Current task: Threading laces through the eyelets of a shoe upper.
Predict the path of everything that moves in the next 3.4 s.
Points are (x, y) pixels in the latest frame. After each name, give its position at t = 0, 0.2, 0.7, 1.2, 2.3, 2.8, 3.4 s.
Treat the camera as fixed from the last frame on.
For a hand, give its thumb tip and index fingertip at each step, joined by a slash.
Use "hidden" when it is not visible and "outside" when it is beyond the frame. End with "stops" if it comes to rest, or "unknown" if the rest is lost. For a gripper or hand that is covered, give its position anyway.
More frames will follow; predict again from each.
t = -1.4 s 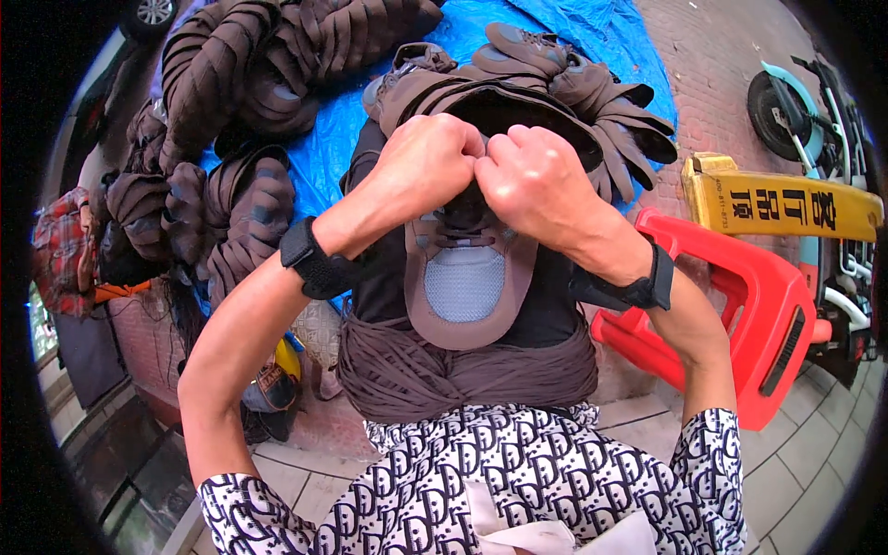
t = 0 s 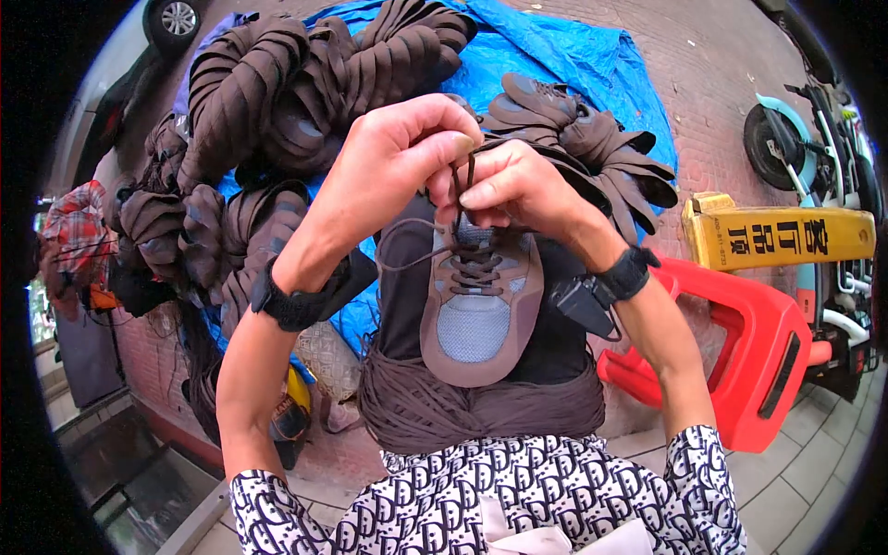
brown shoe upper with grey mesh toe: (477, 297) (479, 299) (468, 288) (486, 278) (481, 276) (486, 272) (498, 277)
dark brown shoelace: (463, 222) (462, 205) (484, 131) (470, 173) (462, 167) (455, 173) (547, 182)
left hand: (462, 144)/(471, 144) (433, 162)/(445, 149) (496, 132)/(514, 168) (494, 183)/(498, 153) (443, 141)/(450, 151) (433, 129)/(446, 144) (465, 271)/(456, 213)
right hand: (461, 197)/(448, 202) (452, 177)/(467, 195) outside (474, 170)/(471, 158) (469, 137)/(465, 127) (462, 154)/(445, 136) (637, 137)/(614, 107)

